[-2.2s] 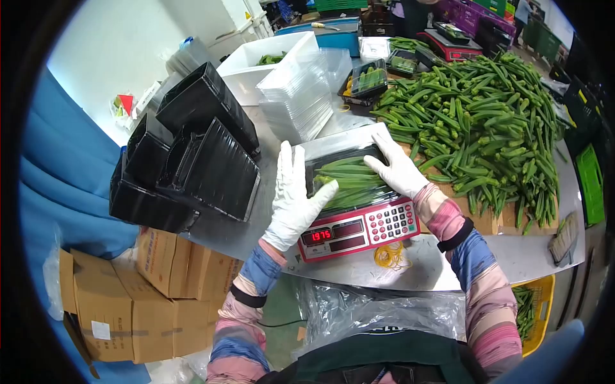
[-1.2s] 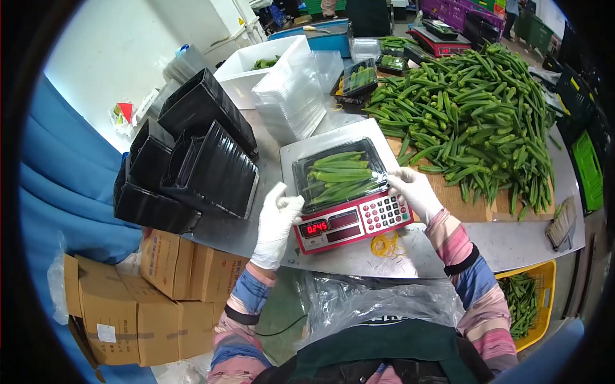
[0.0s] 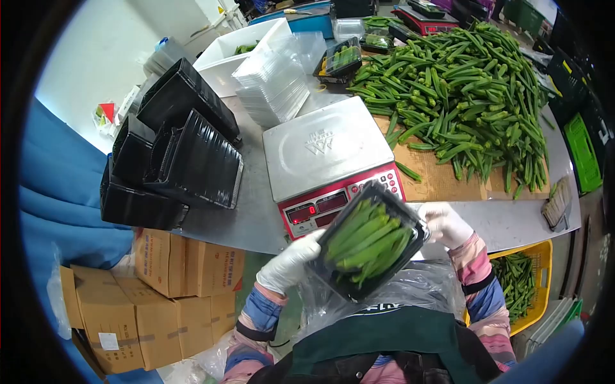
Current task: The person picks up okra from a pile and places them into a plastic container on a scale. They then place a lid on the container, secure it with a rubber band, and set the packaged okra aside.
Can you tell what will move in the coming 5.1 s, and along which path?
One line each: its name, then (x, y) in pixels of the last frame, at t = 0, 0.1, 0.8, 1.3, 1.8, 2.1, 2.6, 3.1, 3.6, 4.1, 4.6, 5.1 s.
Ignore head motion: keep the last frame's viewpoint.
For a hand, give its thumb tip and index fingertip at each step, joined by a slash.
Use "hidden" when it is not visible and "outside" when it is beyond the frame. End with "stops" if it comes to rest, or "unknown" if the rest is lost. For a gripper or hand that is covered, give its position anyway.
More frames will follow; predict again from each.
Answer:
lidded black tray of okra: (369, 241) (371, 257) (391, 276) (302, 223) (315, 222) (369, 229) (380, 252) (407, 278) (385, 257) (369, 173) (403, 38) (410, 33)
yellow rubber band: hidden hidden hidden hidden hidden hidden hidden hidden (393, 287) (387, 191) hidden hidden
open black plastic tray: hidden hidden hidden hidden hidden hidden hidden hidden hidden hidden (200, 133) (205, 149)
left hand: (323, 248)/(339, 232) (350, 267)/(353, 240) (372, 291)/(381, 259) (284, 239)/(296, 218) (298, 240)/(311, 224) (360, 250)/(373, 226) (352, 267)/(365, 250) (405, 275)/(408, 248) (371, 257)/(369, 237) (348, 188)/(346, 179) (154, 165)/(133, 140) (176, 156)/(172, 160)
right hand: (426, 228)/(421, 226) (421, 239)/(417, 238) (409, 234)/(408, 242) (386, 244)/(390, 242) (405, 229)/(406, 225) (401, 219)/(394, 212) (418, 204)/(412, 212) (451, 227)/(432, 214) (429, 332)/(413, 316) (412, 214)/(403, 179) (419, 33)/(414, 38) (413, 79)/(407, 86)

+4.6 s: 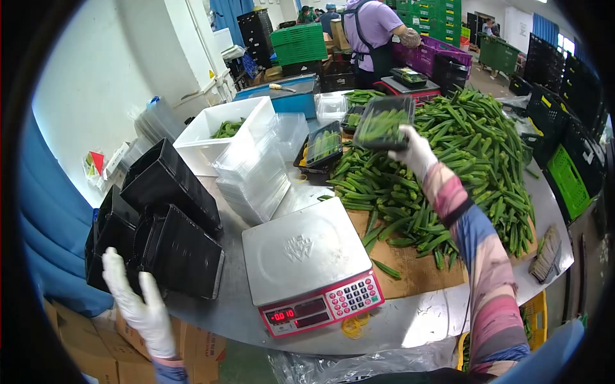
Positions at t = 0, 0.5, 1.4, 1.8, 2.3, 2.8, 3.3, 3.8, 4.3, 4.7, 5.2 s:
open black plastic tray: (178, 252) (185, 249) (287, 256) (295, 262) stops
bunch of okra pods: hidden hidden hidden hidden hidden hidden (485, 291) (477, 305) (435, 321) stops
left hand: (137, 276)/(115, 253) (157, 255)/(154, 256) (283, 293)/(282, 279) (449, 249)/(446, 214) (458, 257)/(477, 229) (420, 307)/(433, 283) (426, 317)/(439, 298) (453, 325)/(457, 314) (442, 328)/(443, 324) (445, 323)/(448, 318) (444, 327)/(447, 324)
right hand: (400, 125)/(395, 129) (393, 180)/(387, 185) (477, 189)/(485, 173) (472, 211)/(481, 193) (464, 256)/(476, 235) (435, 309)/(439, 283) (492, 294)/(500, 286) (479, 317)/(471, 313) (489, 306)/(487, 304) (450, 332)/(446, 332) (493, 281)/(486, 285)

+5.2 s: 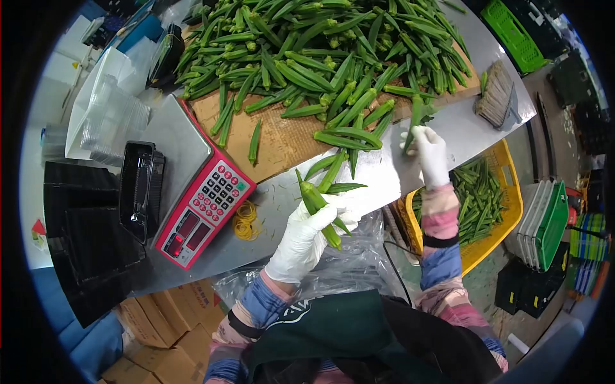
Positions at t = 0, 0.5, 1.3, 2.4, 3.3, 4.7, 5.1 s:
bunch of okra pods: (320, 207) (322, 210) (321, 210) (320, 214) (319, 220) (303, 219) (306, 219)
left hand: (333, 207)/(343, 201) (332, 203)/(341, 190) (335, 204)/(339, 184) (332, 206)/(337, 189) (329, 213)/(333, 195) (313, 207)/(318, 191) (316, 209)/(322, 192)
right hand: (416, 125)/(407, 130) (346, 214)/(345, 211) (404, 162)/(388, 172) (384, 180)/(369, 203) (433, 159)/(419, 167) (381, 146)/(383, 137) (396, 158)/(378, 159)

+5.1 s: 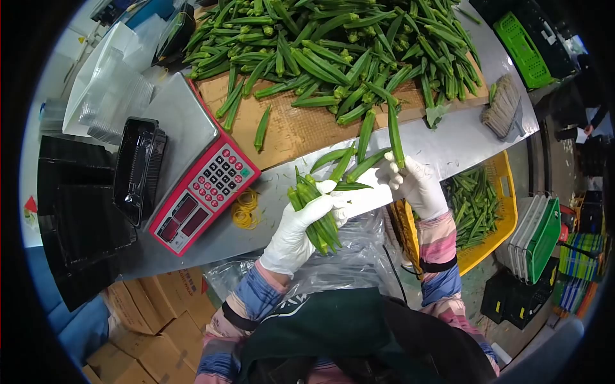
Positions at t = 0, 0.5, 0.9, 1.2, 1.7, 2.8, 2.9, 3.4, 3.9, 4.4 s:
bunch of okra pods: (313, 211) (314, 212) (318, 210) (309, 210) (309, 211) (313, 215) (307, 217) (281, 219) stops
light green okra pod: (342, 164) (342, 164) (342, 164) (342, 164) (342, 164) (342, 164) (342, 164) (320, 157) (315, 217) (311, 206)
left hand: (325, 202)/(330, 185) (324, 200)/(330, 185) (318, 201)/(331, 183) (307, 202)/(320, 184) (308, 198)/(322, 184) (308, 212)/(322, 185) (314, 216)/(321, 186) (277, 212)/(291, 188) stops
right hand: (406, 157)/(388, 156) (413, 163)/(387, 161) (350, 211)/(347, 213) (387, 164)/(385, 155) (370, 193)/(379, 171) (338, 230)/(339, 236) (325, 241)/(336, 239) (321, 182)/(334, 167) (347, 212)/(338, 216) (345, 206)/(342, 199)

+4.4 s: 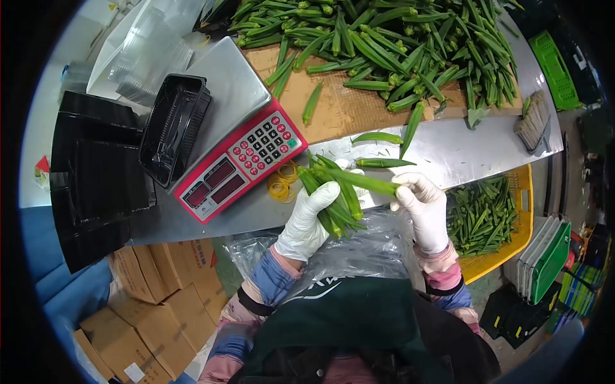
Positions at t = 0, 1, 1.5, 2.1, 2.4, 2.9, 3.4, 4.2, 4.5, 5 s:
bunch of okra pods: (331, 196) (331, 196) (338, 199) (340, 199) (340, 198) (338, 198) (336, 198) (339, 201) (348, 205) (342, 205)
light green okra pod: (365, 182) (347, 201) (554, 262) hidden hidden hidden hidden hidden hidden hidden
long okra pod: (412, 127) (412, 127) (412, 127) (427, 128) (435, 151) (558, 213) hidden hidden hidden hidden
left hand: (336, 183)/(344, 166) (349, 190)/(341, 165) (349, 192)/(355, 172) (349, 191)/(350, 172) (350, 190)/(351, 171) (345, 188)/(347, 170) (344, 187)/(347, 169) (348, 190)/(352, 174) (355, 193)/(362, 179) (348, 194)/(358, 178)
right hand: (396, 188)/(393, 180) (359, 211)/(354, 206) (523, 211)/(509, 221) (431, 138)/(423, 141) (451, 165)/(426, 160) (538, 200)/(535, 200) (426, 165)/(417, 168) (444, 192)/(440, 197) (462, 203)/(460, 205) (365, 253)/(359, 247)

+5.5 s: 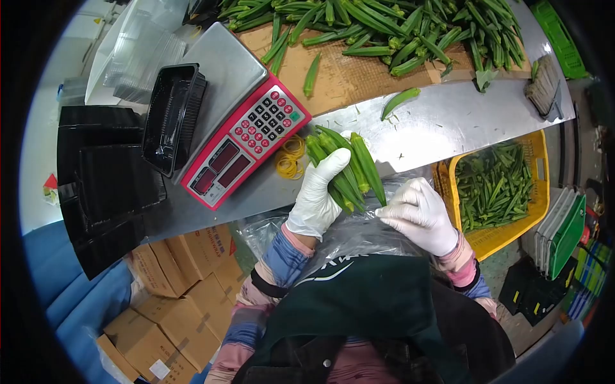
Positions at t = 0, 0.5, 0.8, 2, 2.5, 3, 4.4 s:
bunch of okra pods: (345, 169) (345, 171) (329, 163) (170, 114) stops
small handful of okra pods: hidden hidden hidden (375, 22) (358, 42) (349, 111) (352, 125)
left hand: (343, 153)/(348, 136) (324, 163)/(354, 143) (292, 146)/(343, 122) (356, 164)/(346, 123) (366, 175)/(358, 143) (333, 116)/(355, 105) (334, 125)/(341, 112)
right hand: (384, 223)/(382, 215) (394, 217)/(385, 210) (387, 226)/(377, 219) (375, 34)/(378, 8) (377, 63)/(373, 28) (376, 126)/(346, 132) (366, 149)/(364, 128)

